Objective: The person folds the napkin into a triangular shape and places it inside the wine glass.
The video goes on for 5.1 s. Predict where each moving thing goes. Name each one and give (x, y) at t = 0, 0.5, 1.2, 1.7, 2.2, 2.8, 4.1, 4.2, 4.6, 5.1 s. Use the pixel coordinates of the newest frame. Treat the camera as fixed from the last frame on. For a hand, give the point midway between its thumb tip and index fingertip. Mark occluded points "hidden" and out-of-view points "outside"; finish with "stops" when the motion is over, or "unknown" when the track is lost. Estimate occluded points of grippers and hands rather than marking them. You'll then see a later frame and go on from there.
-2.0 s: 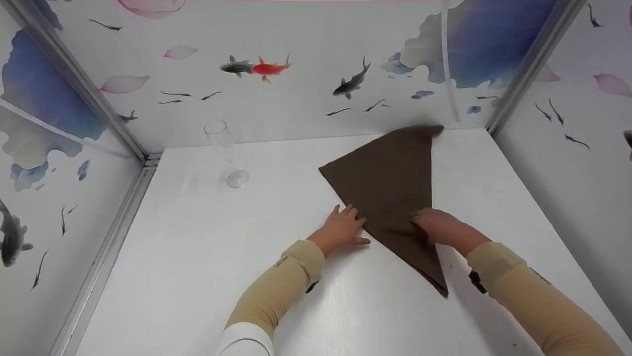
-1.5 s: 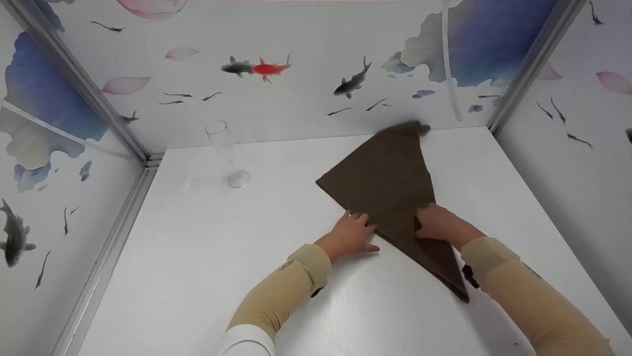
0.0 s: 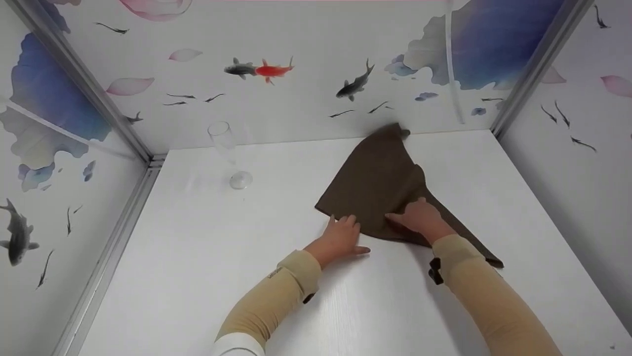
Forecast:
brown cloth napkin: (383, 194) (383, 194) (377, 194) (366, 195) (359, 197) (354, 199) (356, 202) (359, 203) (366, 205) (374, 206)
left hand: (366, 238) (364, 242) (343, 239) (333, 240) (340, 244) (350, 246) (374, 244) (376, 246) unknown
right hand: (403, 216) (400, 212) (396, 216) (394, 211) (393, 208) (391, 209) (397, 205) (398, 209) (389, 227) (392, 239)

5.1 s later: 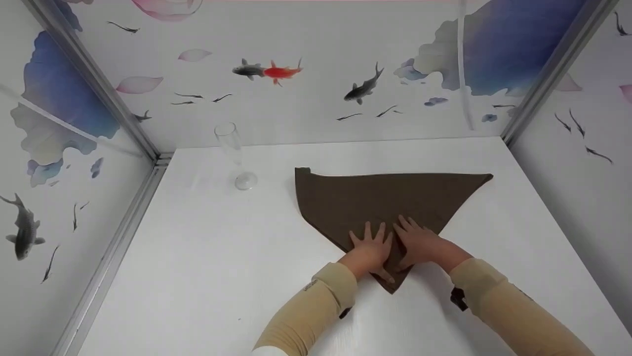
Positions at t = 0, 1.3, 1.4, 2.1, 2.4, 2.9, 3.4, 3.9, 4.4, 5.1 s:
left hand: (398, 256) (347, 219) (344, 218) (314, 200) (301, 185) (298, 175) (293, 183) (288, 175) (282, 174) (273, 189)

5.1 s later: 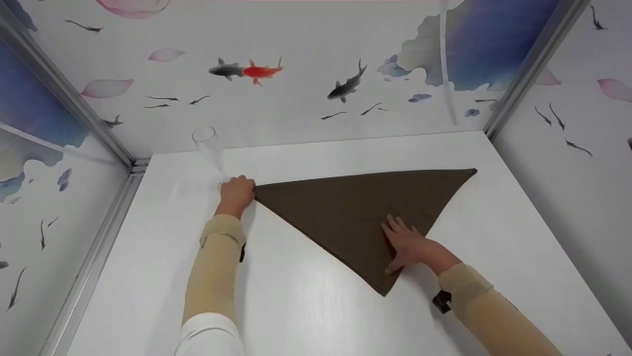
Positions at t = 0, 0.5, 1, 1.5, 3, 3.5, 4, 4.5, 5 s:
brown cloth napkin: (366, 214) (365, 214) (365, 214) (366, 214) hidden (339, 219) stops
left hand: (259, 193) (299, 201) (331, 218) (344, 230) unknown

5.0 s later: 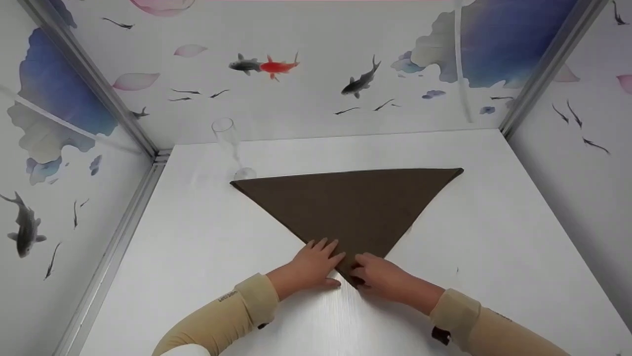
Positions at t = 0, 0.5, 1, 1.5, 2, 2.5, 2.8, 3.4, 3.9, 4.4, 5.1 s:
left hand: (346, 269) (347, 279) (346, 282) (351, 274) (353, 266) (356, 265) (357, 263) (356, 257) (356, 267) (356, 263) (350, 257)
right hand: (360, 281) (356, 285) (358, 282) (358, 271) (363, 265) (363, 268) (363, 264) (366, 260) (366, 268) (366, 267) (368, 259)

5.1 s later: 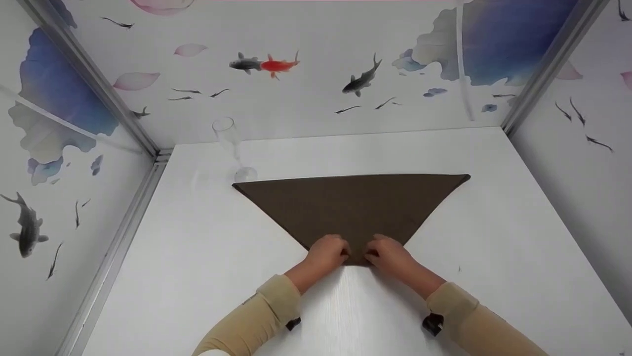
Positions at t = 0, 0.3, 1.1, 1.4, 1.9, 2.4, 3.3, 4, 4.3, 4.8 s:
left hand: (351, 256) (347, 258) (346, 263) (342, 257) (340, 247) (335, 249) (334, 250) (330, 242) (327, 246) (329, 252)
right hand: (369, 258) (371, 259) (373, 260) (375, 258) (379, 253) (381, 253) (386, 253) (390, 245) (391, 245) (392, 253)

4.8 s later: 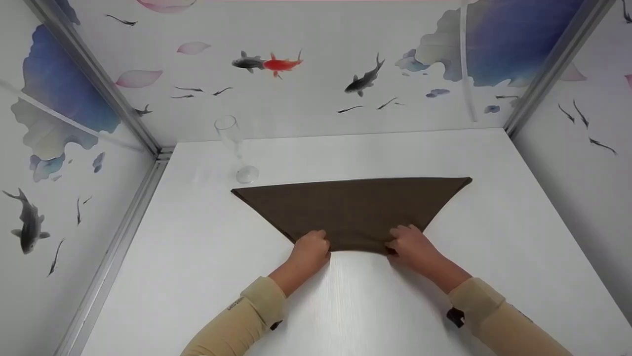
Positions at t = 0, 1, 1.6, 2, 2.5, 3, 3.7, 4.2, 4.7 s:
left hand: (330, 252) (326, 245) (327, 246) (326, 251) (331, 244) (340, 243) (343, 245) (348, 250) (347, 245)
right hand: (393, 253) (400, 251) (397, 248) (393, 257) (390, 248) (390, 243) (368, 249) stops

